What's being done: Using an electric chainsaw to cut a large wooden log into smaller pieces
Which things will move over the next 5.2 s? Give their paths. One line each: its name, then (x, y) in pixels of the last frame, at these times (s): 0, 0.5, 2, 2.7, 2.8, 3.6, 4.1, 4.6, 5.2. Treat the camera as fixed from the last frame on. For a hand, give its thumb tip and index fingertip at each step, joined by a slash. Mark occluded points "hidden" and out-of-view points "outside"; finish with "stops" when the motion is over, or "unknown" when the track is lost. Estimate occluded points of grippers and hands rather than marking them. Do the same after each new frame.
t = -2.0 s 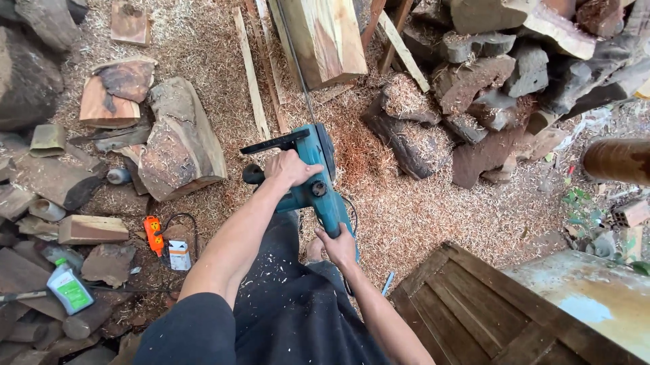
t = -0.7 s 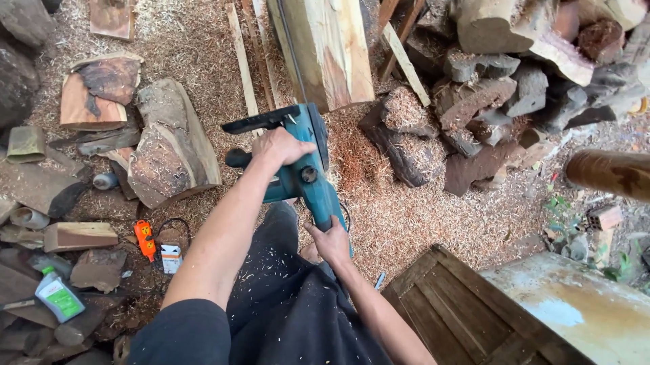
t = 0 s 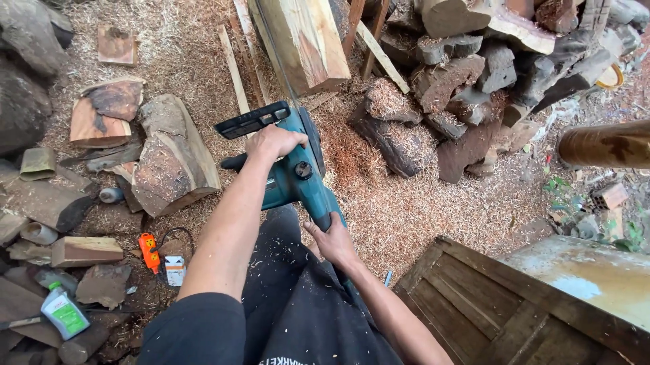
teal electric chainsaw: (297, 148) (307, 153) (240, 138) (286, 127) (299, 143) (330, 178) (318, 155) (315, 147) (316, 145)
large pale hewn log: (303, 30) (303, 30) (276, 9) (282, 2) stops
left hand: (309, 145)/(282, 138) (321, 141)/(288, 141) (262, 144)/(245, 148) (292, 125)/(269, 133) (305, 138)/(284, 146) (344, 181)/(319, 191) (339, 154)/(307, 159) (333, 143)/(302, 148) (338, 146)/(300, 141)
right hand: (301, 222)/(321, 224) (320, 218)/(336, 218) (346, 73)/(336, 86) (324, 185)/(328, 176) (328, 235)/(349, 208) (356, 253)/(369, 255) (352, 231)/(358, 236) (344, 220)/(352, 226) (348, 214)/(353, 226)

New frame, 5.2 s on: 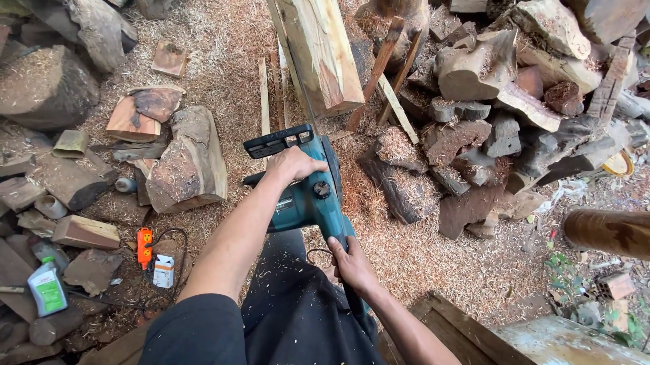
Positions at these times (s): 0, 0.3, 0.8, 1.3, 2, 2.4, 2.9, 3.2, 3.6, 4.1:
teal electric chainsaw: (314, 166) (312, 155) (314, 156) (311, 151) (308, 133) (314, 170) (324, 204) (325, 214) (329, 221) (333, 227)
left hand: (332, 169)/(301, 161) (331, 155)/(299, 150) (334, 157)/(301, 151) (330, 154)/(298, 148) (325, 132)/(293, 129) (328, 165)/(301, 165) (342, 202)/(315, 211) (344, 213)/(316, 218) (347, 224)/(317, 215) (350, 233)/(320, 223)
right hand: (331, 235)/(335, 250) (331, 225)/(334, 240) (332, 225)/(336, 239) (329, 219)/(333, 234) (324, 197)/(327, 212) (318, 236)/(335, 240) (332, 281)/(353, 286) (334, 293)/(354, 295) (337, 299)/(355, 297) (341, 306)/(359, 301)

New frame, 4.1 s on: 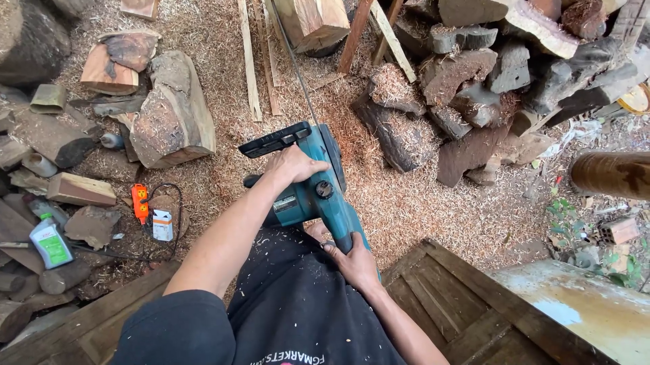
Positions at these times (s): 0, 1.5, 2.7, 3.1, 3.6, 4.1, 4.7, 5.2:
teal electric chainsaw: (315, 166) (319, 180) (314, 161) (314, 167) (309, 149) (305, 141) stops
left hand: (329, 168)/(300, 162) (333, 181)/(304, 176) (334, 160)/(301, 157) (337, 168)/(301, 162) (327, 151)/(298, 149) (322, 142)/(296, 140) stops
right hand: (324, 245)/(346, 242) (329, 257)/(349, 249) (320, 238)/(340, 232) (320, 244)/(338, 242) (319, 225)/(334, 225) (315, 218)/(330, 219) stops

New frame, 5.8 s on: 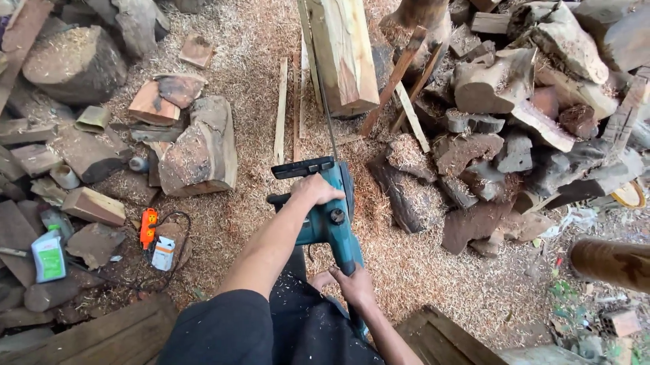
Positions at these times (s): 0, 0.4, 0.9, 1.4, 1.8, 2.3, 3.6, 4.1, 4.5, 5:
teal electric chainsaw: (331, 194) (328, 192) (328, 186) (328, 188) (323, 167) (321, 155) (329, 166) (335, 188) (333, 180) (338, 184)
left hand: (346, 197)/(320, 191) (344, 195)/(318, 189) (348, 187)/(318, 178) (345, 189)/(317, 180) (341, 167)/(311, 158) (338, 155)/(310, 148) (339, 162)/(317, 166) (350, 180)/(325, 186) (344, 175)/(321, 180) (348, 178)/(326, 184)
right hand: (331, 268)/(341, 271) (326, 265)/(339, 272) (323, 258)/(338, 262) (321, 261)/(337, 266) (315, 239)/(331, 245) (314, 225)/(330, 234) (329, 232)/(344, 235) (339, 250)/(351, 251) (338, 238)/(349, 240) (344, 240)/(353, 239)

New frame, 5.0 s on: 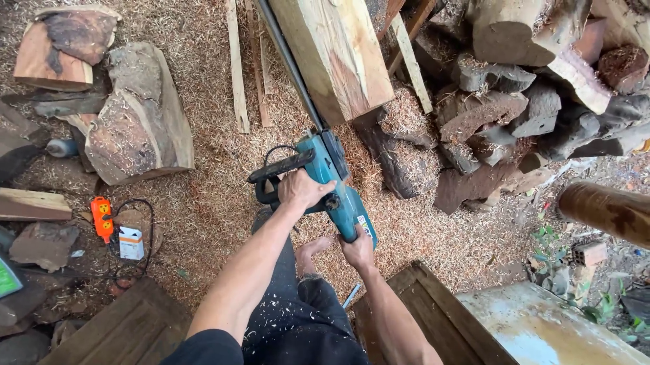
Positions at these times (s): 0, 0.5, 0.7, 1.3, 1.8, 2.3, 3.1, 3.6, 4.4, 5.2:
teal electric chainsaw: (322, 177) (328, 173) (328, 172) (327, 174) (329, 175) (329, 175) (328, 174) (328, 230) (349, 257) (350, 264)
left hand: (336, 184)/(307, 184) (341, 178)/(312, 177) (341, 176)/(312, 176) (344, 177)/(314, 179) (347, 182)/(319, 183) (346, 182)/(321, 181) (345, 183)/(319, 181) (341, 235)/(313, 239) (371, 256)/(332, 262) (367, 267)/(327, 274)
right hand: (334, 239)/(344, 235) (341, 246)/(357, 241) (340, 248)/(356, 243) (342, 246)/(355, 240) (345, 237)/(356, 231) (342, 235)/(354, 229) (344, 239)/(356, 230) (352, 315)/(370, 309) (379, 362)/(402, 363) outside

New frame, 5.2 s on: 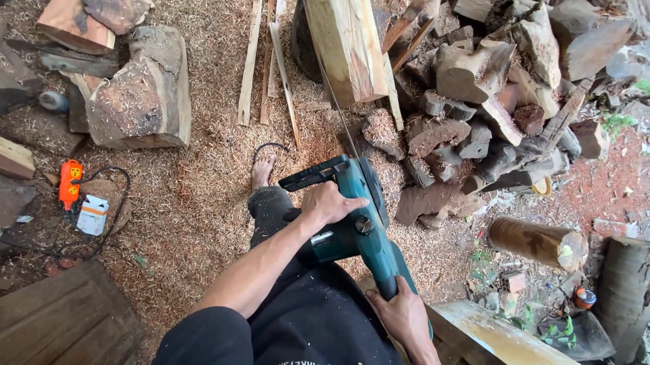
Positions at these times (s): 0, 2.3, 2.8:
teal electric chainsaw: (353, 200) (131, 94) (137, 58)
left hand: (368, 201)/(334, 207) (148, 107)/(131, 108) (180, 69)/(170, 77)

